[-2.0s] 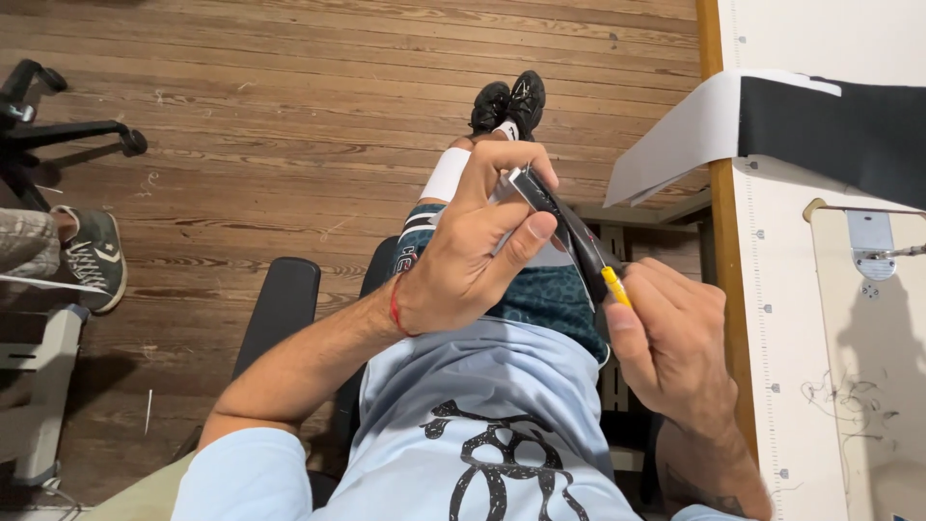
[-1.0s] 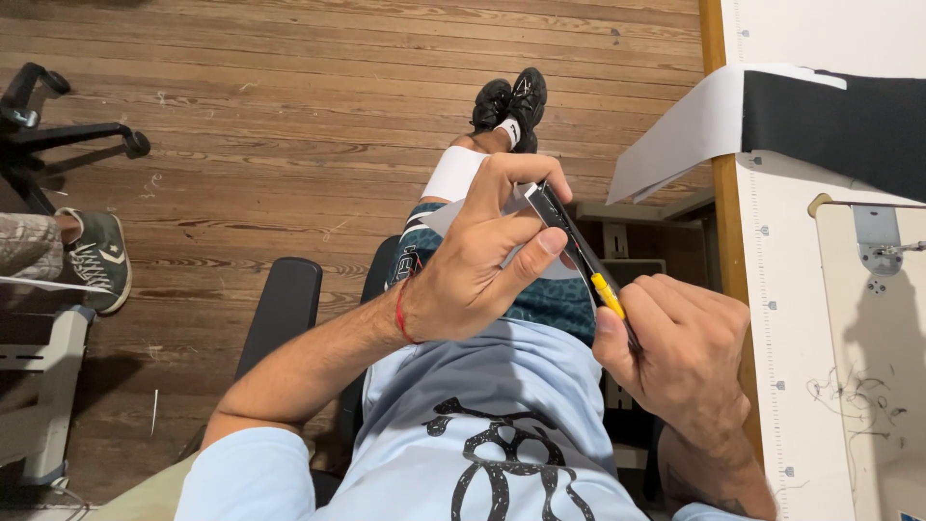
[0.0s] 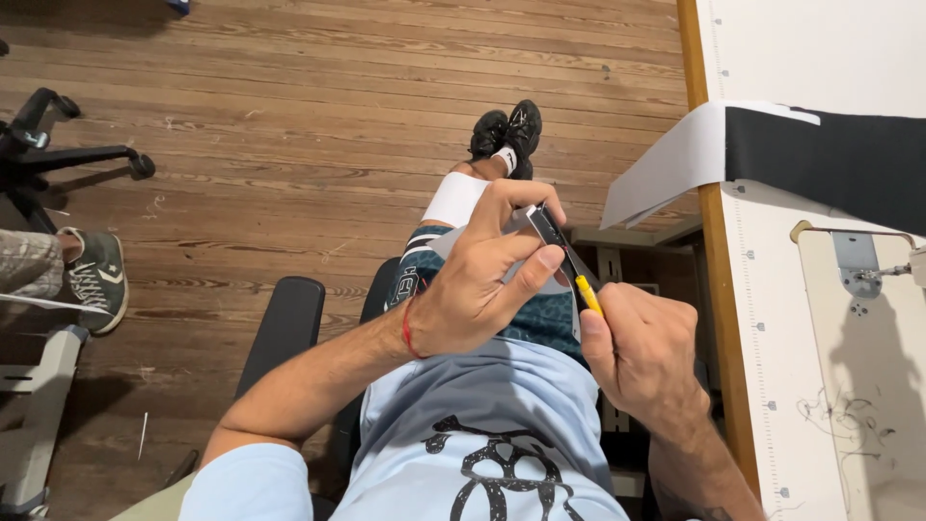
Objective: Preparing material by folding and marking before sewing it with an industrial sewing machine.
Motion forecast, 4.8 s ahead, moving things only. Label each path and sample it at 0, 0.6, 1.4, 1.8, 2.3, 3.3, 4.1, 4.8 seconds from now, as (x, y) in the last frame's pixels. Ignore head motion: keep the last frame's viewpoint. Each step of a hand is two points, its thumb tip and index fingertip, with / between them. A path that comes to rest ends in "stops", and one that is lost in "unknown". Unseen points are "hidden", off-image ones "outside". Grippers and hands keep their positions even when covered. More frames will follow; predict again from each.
yellow-handled seam ripper: (584, 289) (588, 303) (673, 295) (768, 232) (705, 230) (665, 208) (555, 236) (597, 220)
black and white fabric strip: (551, 236) (547, 236) (567, 254) (605, 216) (517, 294) (577, 251) (497, 256) (508, 212)
left hand: (553, 256)/(568, 275) (548, 255)/(567, 278) (560, 262)/(563, 283) (604, 307)/(607, 276) (579, 269)/(583, 221) (574, 321)/(573, 251) (472, 241)/(462, 184) (535, 257)/(545, 241)
right hand: (593, 314)/(612, 341) (593, 324)/(615, 348) (645, 309)/(635, 307) (655, 275)/(698, 270) (604, 273)/(656, 267) (582, 264)/(635, 245) (532, 278)/(554, 261) (547, 258)/(579, 248)

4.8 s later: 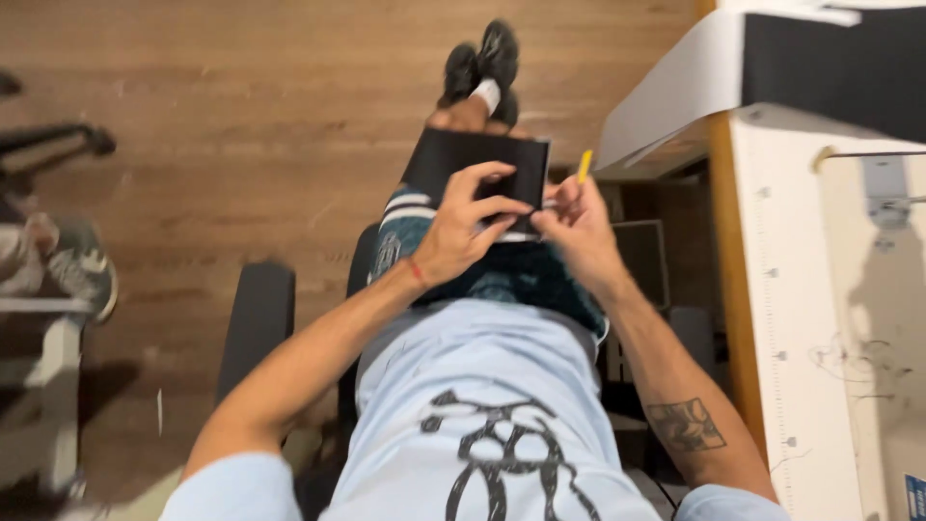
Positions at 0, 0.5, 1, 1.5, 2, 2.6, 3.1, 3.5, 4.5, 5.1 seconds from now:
yellow-handled seam ripper: (584, 165) (624, 153) (610, 190) (694, 138) (681, 157) (695, 174) (701, 198) (711, 320) (611, 322) (603, 296)
black and white fabric strip: (485, 166) (509, 182) (510, 197) (519, 204) (527, 221) (531, 237) (521, 280) (523, 261) (527, 253) (533, 249)
left hand: (517, 217)/(526, 198) (534, 203)/(518, 107) (547, 215)/(515, 192) (569, 233)/(541, 220) (577, 239)/(529, 245) (576, 281)/(555, 226) (567, 319)/(562, 295) (563, 294)/(571, 255) (577, 288)/(577, 241) (571, 283)/(575, 226)
right hand: (532, 212)/(567, 198) (558, 197)/(597, 187) (560, 188)/(590, 201) (578, 222)/(649, 195) (594, 238)/(650, 215) (602, 255)/(654, 233) (595, 311)/(653, 263) (731, 354)/(678, 363) (618, 347)/(636, 370) (616, 325)/(630, 355)

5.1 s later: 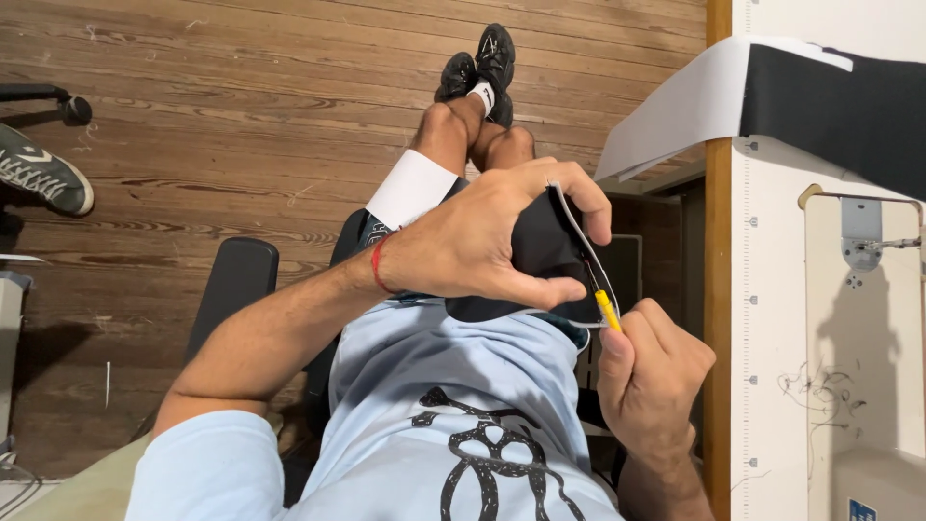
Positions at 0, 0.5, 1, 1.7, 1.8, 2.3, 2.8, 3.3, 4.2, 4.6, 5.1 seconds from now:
yellow-handled seam ripper: (605, 305) (724, 272) (678, 220) (625, 366) (621, 366) (612, 349) (602, 327) (742, 365) (712, 234) (778, 330) (640, 373)
black and white fabric strip: (544, 250) (552, 272) (549, 272) (551, 272) (550, 270) (552, 271) (552, 283) (549, 281) (569, 297) (583, 302) (576, 297)
left hand: (585, 288)/(597, 231) (596, 320)/(605, 256) (594, 313)/(593, 298) (588, 313)/(569, 304) (589, 312)/(571, 301) (590, 315)/(585, 301) (589, 326)/(602, 308) (587, 321)/(569, 298) (613, 326)/(624, 316) (604, 331)/(584, 324) (604, 329)/(605, 323)
right hand: (618, 335)/(624, 367) (593, 282)/(663, 293) (594, 280)/(638, 270) (633, 385)/(653, 416) (629, 382)/(649, 416) (618, 369)/(644, 399) (611, 352)/(625, 375) (655, 351)/(668, 353) (615, 303)/(663, 280) (749, 342)/(706, 363) (645, 383)/(681, 423)

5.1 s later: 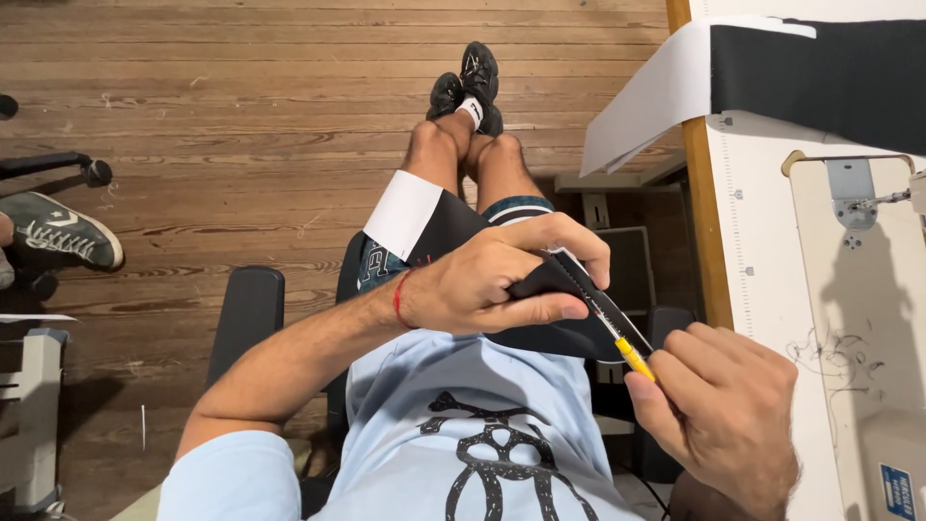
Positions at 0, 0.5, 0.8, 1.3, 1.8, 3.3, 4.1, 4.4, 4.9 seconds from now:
yellow-handled seam ripper: (631, 355) (617, 332) (613, 311) (623, 311) (767, 270) (613, 326) (773, 249) (741, 205) (815, 191)
black and white fabric strip: (557, 287) (550, 286) (557, 294) (547, 278) (561, 328) (558, 337) (562, 332) (562, 305) (618, 222)
left hand: (580, 311)/(585, 307) (585, 308)/(589, 303) (592, 318)/(598, 308) (581, 290)/(584, 290) (595, 294)/(607, 294) (583, 310)/(601, 302) (594, 298)/(584, 303) (589, 275)/(593, 257) (436, 214)/(424, 205)
right hand: (635, 362)/(677, 399) (624, 352)/(655, 380) (621, 335)/(644, 363) (644, 331)/(632, 364) (613, 282)/(689, 292) (619, 342)/(633, 360) (618, 289)/(697, 286) (643, 249)/(688, 247) (883, 186)/(884, 186)

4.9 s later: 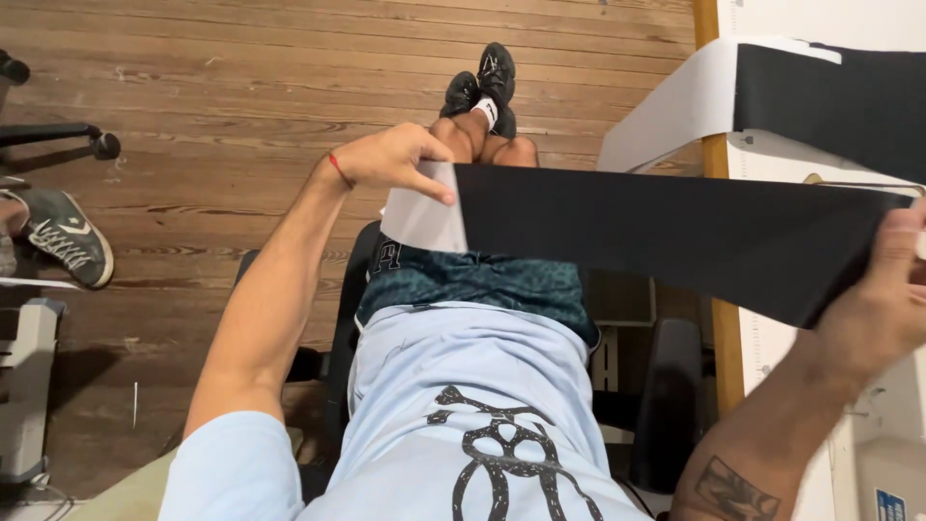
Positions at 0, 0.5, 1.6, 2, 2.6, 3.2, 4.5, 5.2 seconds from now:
yellow-handled seam ripper: (839, 211) (902, 204) (674, 168) (689, 170) (720, 168) (728, 174) (742, 170) (609, 325)
black and white fabric strip: (637, 229) (594, 213) (530, 265) (535, 276) (569, 295) (568, 285) (588, 330) (590, 301)
left hand: (453, 209)/(441, 199) (459, 164)/(456, 169) (554, 252)/(512, 202) (540, 218)/(517, 209) (568, 233)/(540, 218) (558, 217)/(545, 213) (576, 287)/(590, 279) (572, 262)/(579, 262)
right hand: (905, 211)/(905, 211) (803, 193)/(867, 198) (542, 230)/(623, 211) (553, 242)/(638, 218) (570, 234)/(662, 218) (571, 235)/(667, 222) (600, 284)/(677, 230) (633, 351)/(659, 375)

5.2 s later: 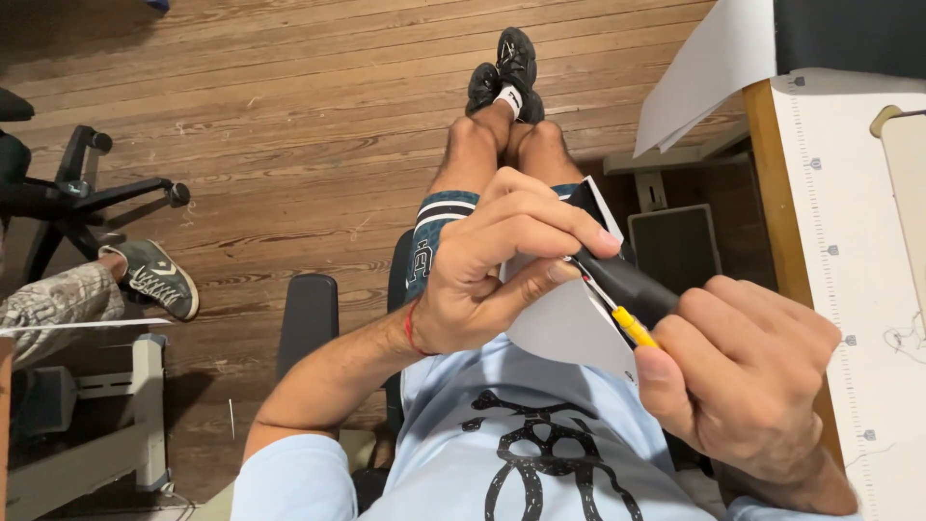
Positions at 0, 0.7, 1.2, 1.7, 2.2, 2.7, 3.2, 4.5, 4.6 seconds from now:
yellow-handled seam ripper: (628, 323) (635, 319) (613, 311) (610, 308) (599, 306) (604, 307) (646, 284) (706, 258) (694, 264)
black and white fabric strip: (600, 301) (596, 304) (575, 314) (559, 318) (547, 317) (545, 332) (558, 344) (574, 325) (579, 329)
left hand: (572, 264)/(582, 262) (563, 266)/(583, 257) (555, 266)/(583, 254) (545, 263)/(561, 261) (543, 259)/(564, 254) (556, 277)/(576, 268) (579, 295)/(597, 281) (569, 279)/(545, 283) (568, 283)/(550, 287)
right hand: (651, 350)/(693, 370) (662, 337)/(682, 361) (640, 335)/(657, 359) (642, 323)/(643, 368) (613, 332)/(617, 354) (625, 328)/(615, 362) (667, 314)/(630, 347) (594, 286)/(612, 286) (595, 290)/(624, 295)

